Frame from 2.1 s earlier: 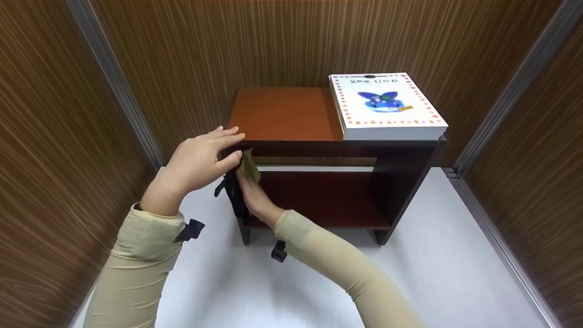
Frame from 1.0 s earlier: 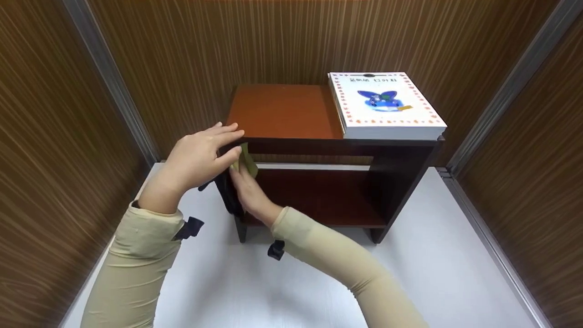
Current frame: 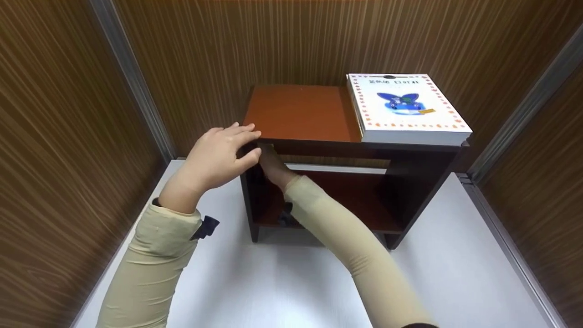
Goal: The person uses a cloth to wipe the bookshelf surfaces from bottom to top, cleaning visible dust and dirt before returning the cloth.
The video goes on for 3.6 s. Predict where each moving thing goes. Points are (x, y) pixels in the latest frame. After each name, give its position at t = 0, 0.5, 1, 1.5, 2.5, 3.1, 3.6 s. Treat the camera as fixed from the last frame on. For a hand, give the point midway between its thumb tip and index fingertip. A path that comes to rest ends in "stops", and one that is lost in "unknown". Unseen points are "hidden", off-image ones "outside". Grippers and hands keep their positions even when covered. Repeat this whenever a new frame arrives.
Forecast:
yellow cloth with black edging: (267, 157) (272, 155) (263, 186) (260, 196) (339, 181) (330, 213) hidden
right hand: (263, 130) (264, 143) (260, 168) (250, 188) (335, 182) (347, 196) (431, 131)

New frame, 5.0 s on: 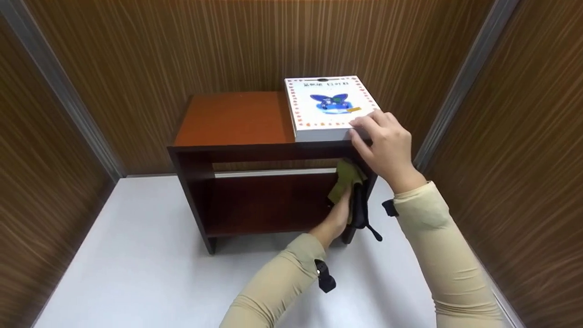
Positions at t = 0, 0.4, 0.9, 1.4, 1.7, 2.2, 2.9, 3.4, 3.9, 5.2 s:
yellow cloth with black edging: (350, 185) (351, 165) (347, 165) (345, 183) (346, 185) (349, 170) (346, 160) (344, 167) (344, 181) (338, 155)
left hand: (357, 184) (373, 152) (376, 149) (357, 181) (358, 187) (369, 165) (374, 144) (365, 156) (359, 180) (369, 140)

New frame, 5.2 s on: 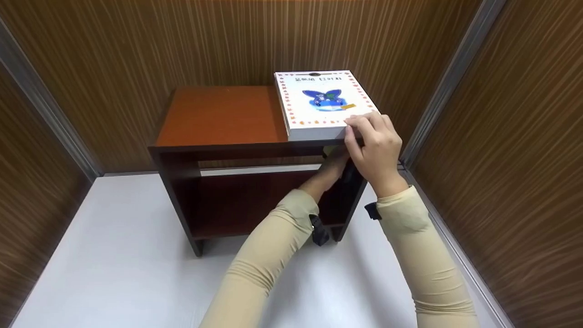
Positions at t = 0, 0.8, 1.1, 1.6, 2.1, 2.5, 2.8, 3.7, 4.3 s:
yellow cloth with black edging: (331, 153) (335, 173) (338, 182) (347, 174) (342, 160) (341, 161) (344, 171) (340, 169) (332, 155)
left hand: (362, 137) (354, 178) (352, 182) (365, 175) (373, 158) (367, 157) (363, 173) (360, 167) (362, 141)

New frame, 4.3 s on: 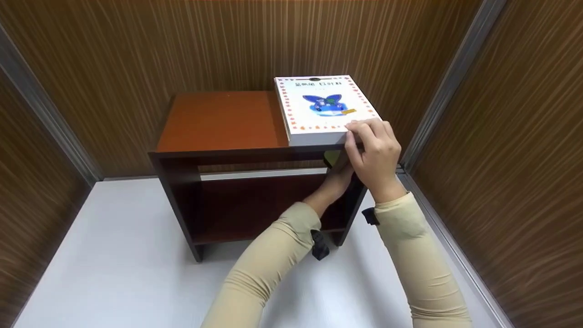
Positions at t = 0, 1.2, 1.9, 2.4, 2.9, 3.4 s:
yellow cloth with black edging: (332, 159) (333, 164) (324, 159) (333, 180) (337, 206) hidden
left hand: (363, 145) (363, 151) (353, 143) (346, 180) (344, 194) unknown

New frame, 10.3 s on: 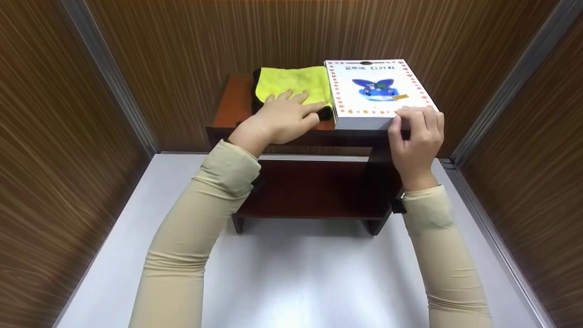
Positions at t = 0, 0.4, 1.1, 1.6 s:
yellow cloth with black edging: (292, 92) (291, 102) (294, 89) (292, 78)
left hand: (326, 106) (325, 122) (326, 103) (325, 89)

